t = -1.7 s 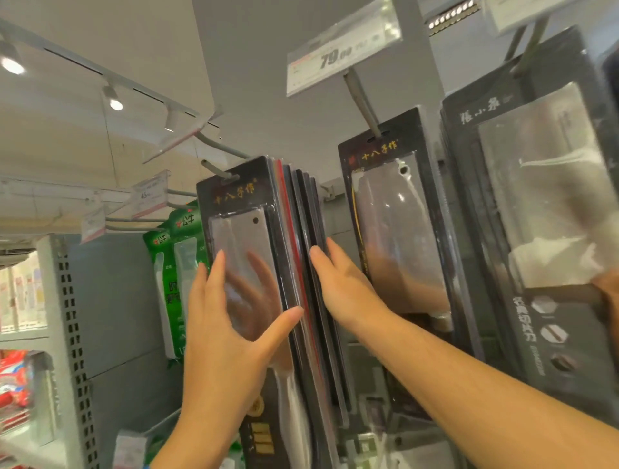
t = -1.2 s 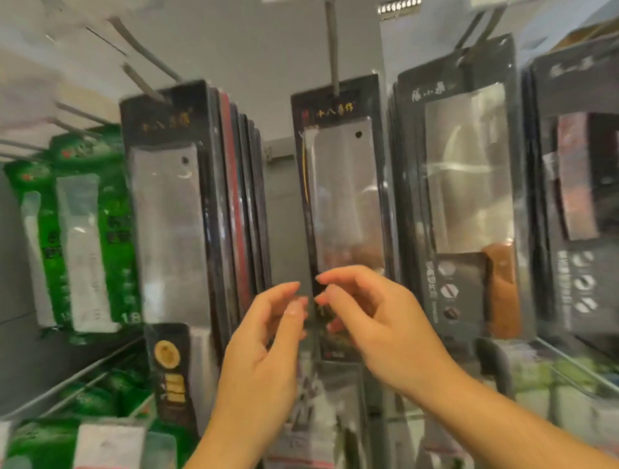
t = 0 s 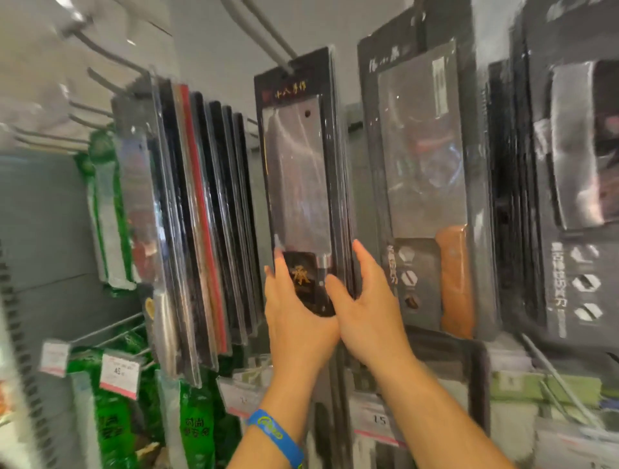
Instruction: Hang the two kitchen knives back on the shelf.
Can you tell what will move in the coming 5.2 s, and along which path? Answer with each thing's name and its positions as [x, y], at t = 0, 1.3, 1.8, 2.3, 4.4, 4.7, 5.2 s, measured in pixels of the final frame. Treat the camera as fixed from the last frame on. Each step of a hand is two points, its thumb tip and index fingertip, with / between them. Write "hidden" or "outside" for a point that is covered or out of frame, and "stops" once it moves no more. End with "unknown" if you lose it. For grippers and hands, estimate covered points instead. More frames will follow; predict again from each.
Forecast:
cleaver in black pack with gold lettering: [304, 193] [279, 193] [258, 222] [274, 208] [274, 191] [268, 192] [264, 190]
bunch of black cleaver packs: hidden [338, 143] [334, 184] [333, 180] [329, 189] [326, 189] [323, 195]
right hand: [331, 271]/[354, 234] [282, 174]/[293, 167] [318, 198]/[325, 179] [328, 209]/[323, 183] [307, 171]/[295, 166] [316, 168]/[297, 171] [363, 202]/[341, 209]

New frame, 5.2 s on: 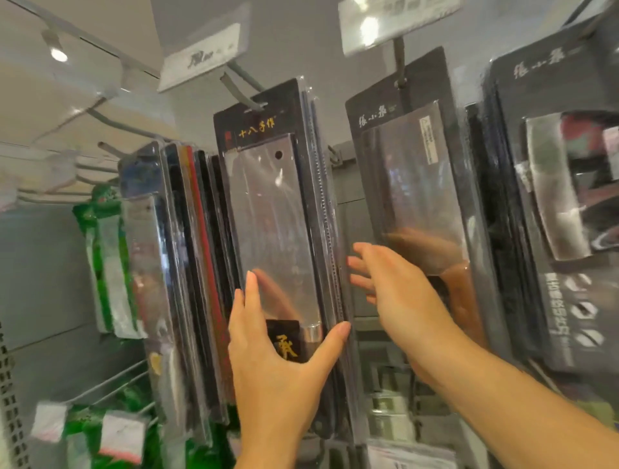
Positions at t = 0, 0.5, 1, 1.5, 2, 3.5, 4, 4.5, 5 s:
left hand: [355, 334]/[246, 270] [469, 351]/[465, 320] outside outside outside outside outside outside outside
right hand: [367, 248]/[346, 256] [591, 287]/[560, 306] outside outside outside outside outside outside outside

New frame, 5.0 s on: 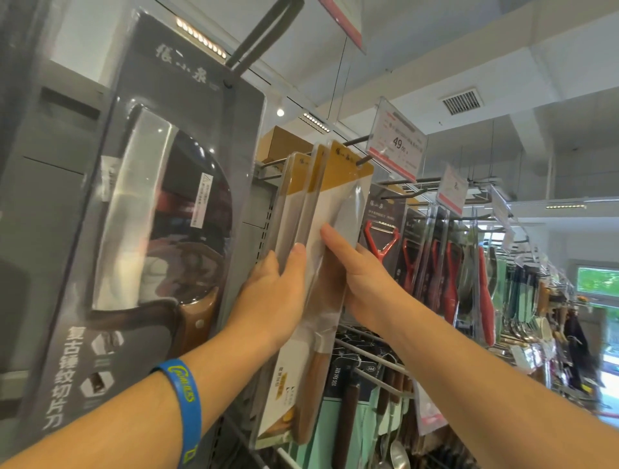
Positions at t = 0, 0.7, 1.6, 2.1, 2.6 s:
left hand: [296, 239]/[276, 239] [280, 223]/[262, 225] [305, 221]/[286, 227] [331, 247]/[264, 225] [350, 292]/[262, 229]
right hand: [320, 232]/[309, 235] [386, 209]/[330, 230] [365, 208]/[326, 235] [360, 212]/[345, 238] [354, 232]/[342, 248]

